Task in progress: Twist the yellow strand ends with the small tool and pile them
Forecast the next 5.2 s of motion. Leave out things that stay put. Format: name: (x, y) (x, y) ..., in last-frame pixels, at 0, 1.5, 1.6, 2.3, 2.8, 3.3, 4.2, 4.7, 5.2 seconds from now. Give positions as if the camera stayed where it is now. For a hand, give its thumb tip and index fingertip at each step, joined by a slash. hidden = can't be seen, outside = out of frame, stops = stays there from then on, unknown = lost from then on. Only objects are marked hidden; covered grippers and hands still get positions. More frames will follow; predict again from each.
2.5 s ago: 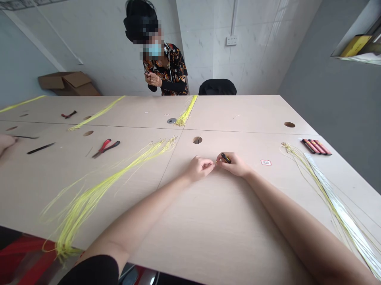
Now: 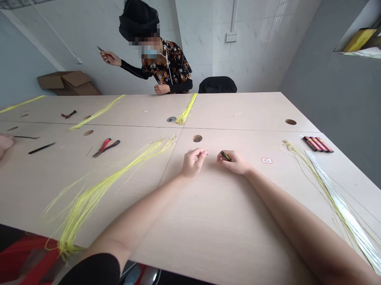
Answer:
small black and yellow tool: (226, 156) (225, 156) (225, 156) (238, 144) (234, 146) (223, 151) (221, 153) stops
single thin yellow strand: (207, 152) (218, 162) (215, 159) (202, 148) (202, 149) (209, 148) (215, 152) stops
left hand: (206, 152)/(208, 156) (214, 163)/(215, 165) (212, 159)/(213, 162) (201, 147)/(203, 150) (201, 147)/(202, 152) (205, 144)/(208, 148) (214, 149)/(215, 155) stops
right hand: (220, 162)/(218, 163) (220, 162)/(218, 163) (220, 162)/(218, 163) (227, 148)/(227, 150) (224, 144)/(229, 151) (218, 154)/(224, 157) (214, 155)/(218, 162) (218, 159)/(223, 162) (217, 158)/(221, 162)

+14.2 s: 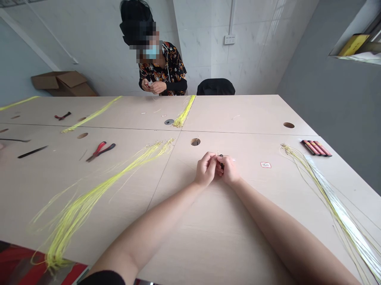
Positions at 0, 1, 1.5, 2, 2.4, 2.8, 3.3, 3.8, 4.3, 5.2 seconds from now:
right hand: (216, 158)/(221, 169) (218, 158)/(222, 167) (217, 155)/(221, 168) (218, 159)/(222, 166) (217, 158)/(222, 165) (216, 157)/(221, 165) (216, 156)/(220, 168) (215, 157)/(219, 167) (216, 155)/(218, 167) (215, 154)/(215, 163)

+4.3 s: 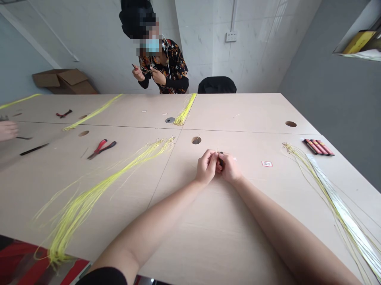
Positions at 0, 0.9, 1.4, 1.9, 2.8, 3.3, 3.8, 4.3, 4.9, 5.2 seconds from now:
small black and yellow tool: (221, 159) (224, 154) (219, 154) (226, 150) stops
single thin yellow strand: (217, 154) (213, 153) (209, 153) (216, 154) stops
right hand: (217, 154)/(219, 165) (217, 152)/(216, 162) (211, 156)/(217, 165) (217, 152)/(220, 156) (217, 150)/(216, 150) (216, 150)/(216, 152) stops

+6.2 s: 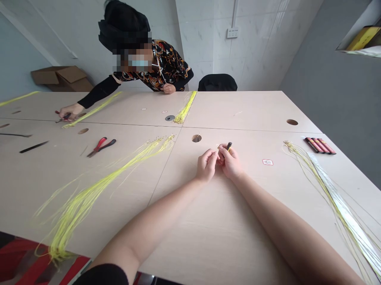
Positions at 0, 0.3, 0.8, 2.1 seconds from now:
small black and yellow tool: (229, 147) (228, 147) (234, 145) (308, 115)
single thin yellow strand: (217, 150) (217, 151) (221, 153) (246, 141)
left hand: (217, 152)/(218, 161) (218, 152)/(218, 160) (221, 157)/(220, 161) (222, 161)/(225, 160)
right hand: (219, 146)/(220, 149) (218, 147)/(220, 151) (224, 143)/(228, 149) (292, 104)/(294, 119)

